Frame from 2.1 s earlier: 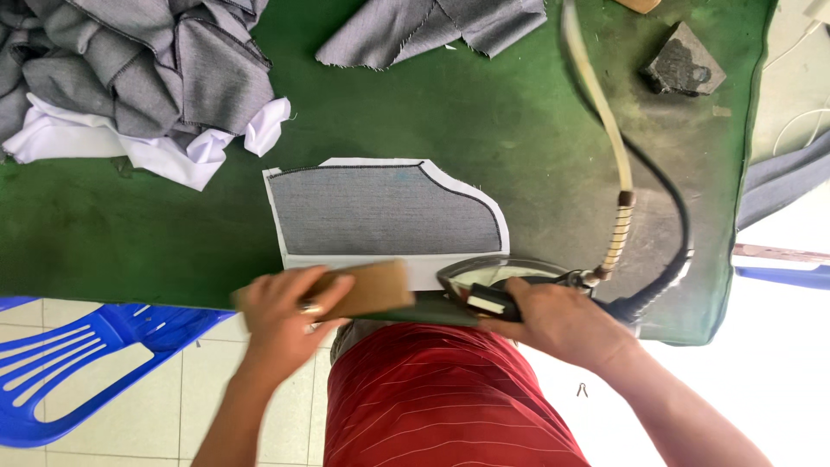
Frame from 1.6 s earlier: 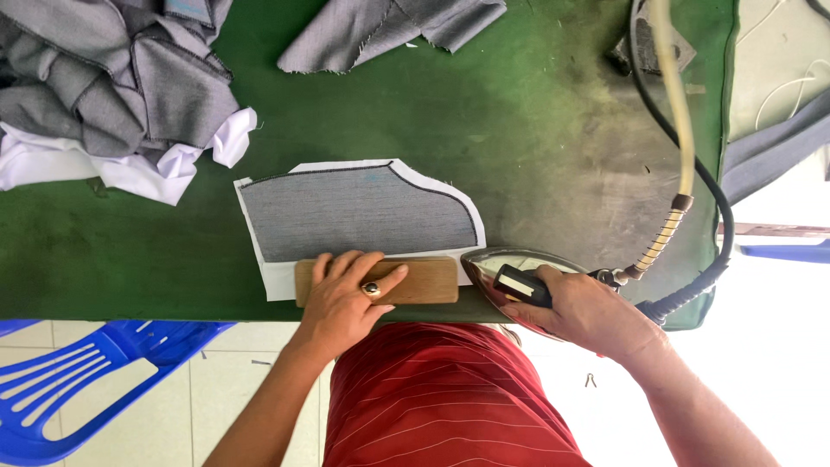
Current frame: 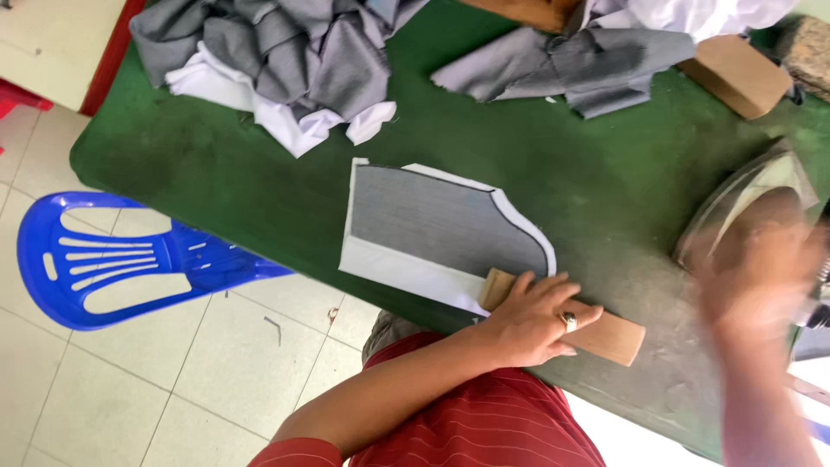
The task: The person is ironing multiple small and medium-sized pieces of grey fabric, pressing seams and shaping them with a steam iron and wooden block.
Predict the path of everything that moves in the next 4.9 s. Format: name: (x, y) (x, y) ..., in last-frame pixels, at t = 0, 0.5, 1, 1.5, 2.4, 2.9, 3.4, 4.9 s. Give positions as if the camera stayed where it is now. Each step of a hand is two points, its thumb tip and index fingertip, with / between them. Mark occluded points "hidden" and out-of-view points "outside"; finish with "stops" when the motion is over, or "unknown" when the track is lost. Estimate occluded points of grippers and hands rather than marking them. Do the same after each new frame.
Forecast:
long wooden pressing block: (563, 318) (475, 284) (377, 272) (594, 175) (631, 198) stops
small grey fabric panel with white edging: (444, 236) (444, 236) (444, 236) (444, 236) (449, 267) (453, 249) stops
left hand: (566, 353)/(593, 317) (390, 292)/(366, 247) (287, 272)/(263, 243) (359, 226)/(333, 210) (368, 251)/(361, 249) (360, 262)/(346, 261) (371, 262)/(359, 264) (414, 257)/(405, 219)

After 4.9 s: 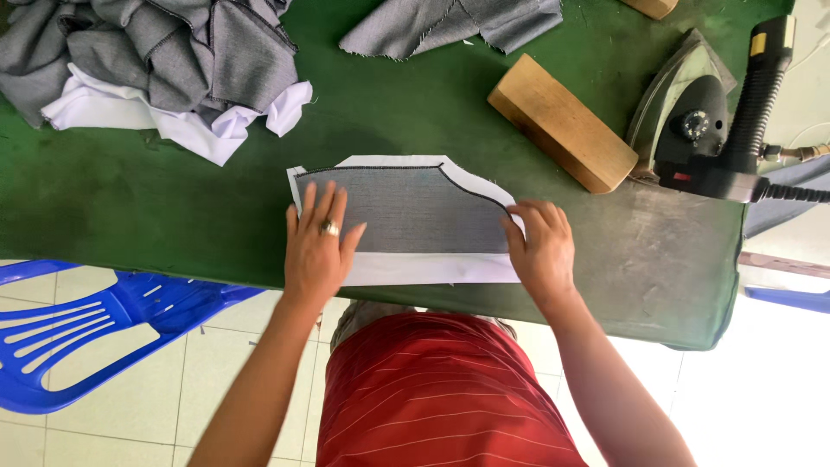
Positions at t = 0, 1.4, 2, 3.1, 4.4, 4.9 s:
small grey fabric panel with white edging: (407, 221) (412, 220) outside outside stops
large grey fabric piece: (175, 54) (175, 54) (175, 54) (181, 34) (493, 175) (534, 205)
left hand: (369, 237)/(349, 201) (336, 248)/(321, 247) outside (293, 113)/(286, 113) (138, 67)/(91, 18) (180, 99)/(127, 53)
right hand: (502, 228)/(510, 215) (498, 251)/(518, 248) outside (493, 130)/(524, 90) (737, 240)/(730, 201) (370, 143)/(344, 88)

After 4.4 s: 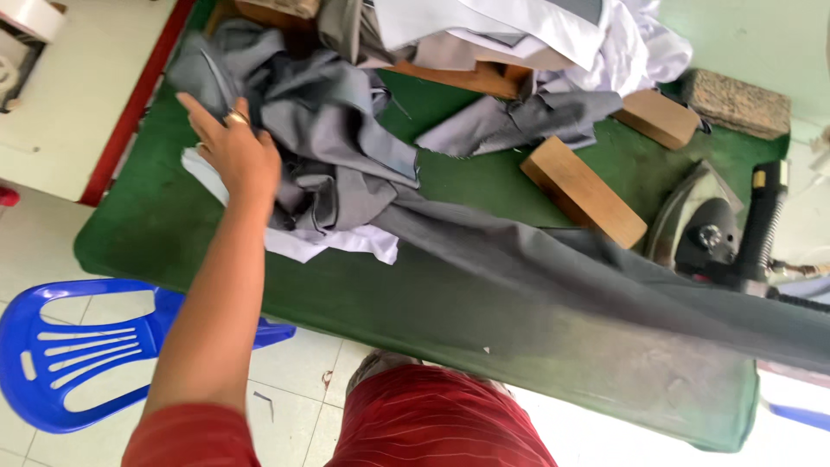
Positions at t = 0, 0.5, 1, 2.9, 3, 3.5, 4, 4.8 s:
large grey fabric piece: (532, 259) (583, 288) (618, 283) (394, 266) (390, 268) (422, 267) (348, 348) (372, 262)
left hand: (266, 145)/(245, 109) (288, 170)/(263, 135) (440, 245)/(447, 242) (261, 138)/(253, 145) (327, 204)/(318, 188) (315, 327)/(324, 291) (153, 236)/(148, 219) (413, 323)/(394, 277)
right hand: (754, 344)/(745, 308) (469, 228)/(446, 186) (810, 227)/(809, 260) (583, 319)/(593, 316) (567, 362)/(566, 361) (663, 361)/(698, 316) (633, 356)/(637, 341) (492, 382)/(521, 335)

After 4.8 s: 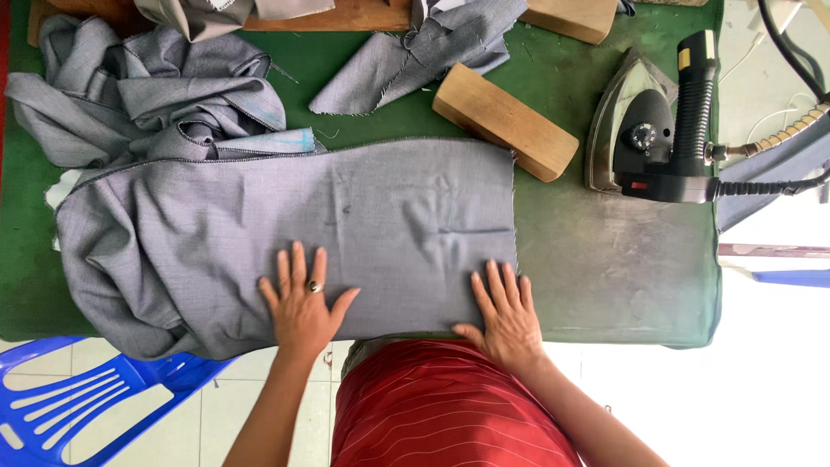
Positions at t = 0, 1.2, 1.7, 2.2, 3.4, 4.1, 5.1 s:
steam iron: (648, 132) (648, 132) (652, 132) (568, 283) (413, 294) (454, 298) (350, 283)
large grey fabric piece: (292, 246) (257, 274) (255, 275) (255, 275) (262, 247) (259, 256) (243, 259)
left hand: (355, 298)/(322, 256) (358, 218)/(355, 228) (467, 290)/(459, 249) (445, 267)/(441, 225) (259, 189)/(247, 178) (317, 303)/(296, 309) (257, 294)/(233, 284)
right hand: (453, 333)/(474, 280) (480, 269)/(495, 267) (677, 89)/(682, 98) (548, 259)/(582, 273) (353, 299)/(392, 289) (407, 309)/(450, 298) (291, 300)/(338, 276)

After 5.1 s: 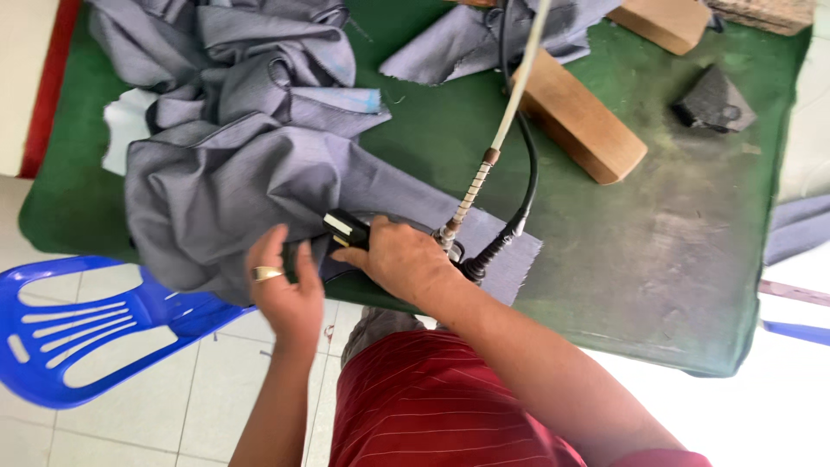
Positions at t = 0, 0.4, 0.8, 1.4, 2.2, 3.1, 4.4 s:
steam iron: (399, 253) (517, 258) (520, 246) (418, 208) (418, 278) (507, 285) (565, 254)
long wooden pressing block: (577, 117) (577, 117) (577, 117) (577, 117) (577, 117) (572, 119) (458, 264)
left hand: (304, 249)/(284, 234) (423, 234)/(420, 208) (410, 214)/(400, 187) (355, 198)/(357, 169) (305, 234)/(307, 220) (564, 169)/(624, 128) (485, 261)/(473, 212)
right hand: (340, 259)/(385, 244) (473, 263)/(515, 254) (480, 251)/(519, 244) (364, 185)/(407, 190) (365, 301)/(401, 284) (466, 276)/(506, 291) (537, 222)/(566, 231)

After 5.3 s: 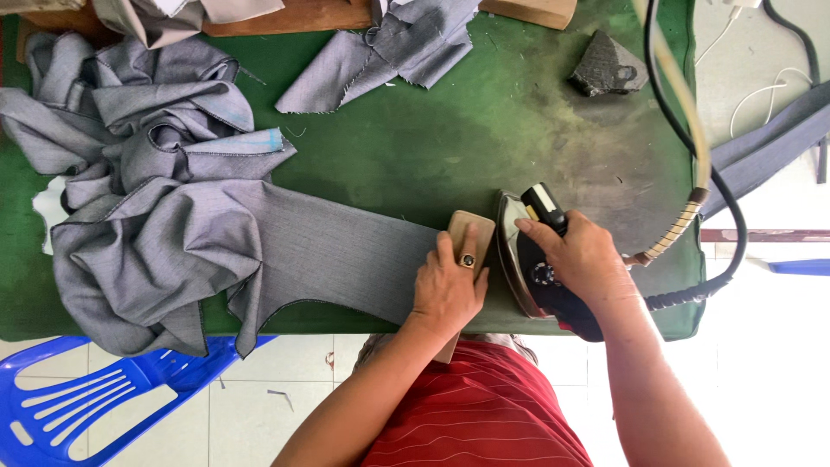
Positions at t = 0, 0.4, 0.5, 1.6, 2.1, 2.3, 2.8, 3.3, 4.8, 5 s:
steam iron: (547, 259) (488, 270) (472, 269) (393, 303) (428, 304) (458, 278) (463, 248) (499, 258) (607, 146) (607, 146)
long wooden pressing block: (456, 283) (341, 268) (340, 270) (283, 256) (284, 256) (287, 256) (353, 262) (403, 264) (416, 114) (416, 114)
large grey fabric piece: (233, 262) (233, 262) (233, 262) (233, 262) (233, 262) (233, 262) (233, 262) (233, 262) (260, 260) (262, 261)
left hand: (486, 281)/(471, 231) (368, 257)/(343, 215) (367, 258)/(343, 216) (317, 244)/(289, 202) (316, 246)/(287, 203) (316, 246)/(288, 202) (382, 255)/(361, 207) (434, 257)/(416, 216) (294, 193)/(291, 192) (273, 206)/(283, 199)
right hand: (517, 227)/(553, 249) (449, 267)/(490, 259) (428, 274)/(468, 262) (341, 362)/(367, 322) (377, 338)/(417, 313) (407, 284)/(453, 271) (422, 229)/(463, 234) (463, 238)/(501, 244) (456, 247)/(459, 235) (450, 255)/(455, 245)

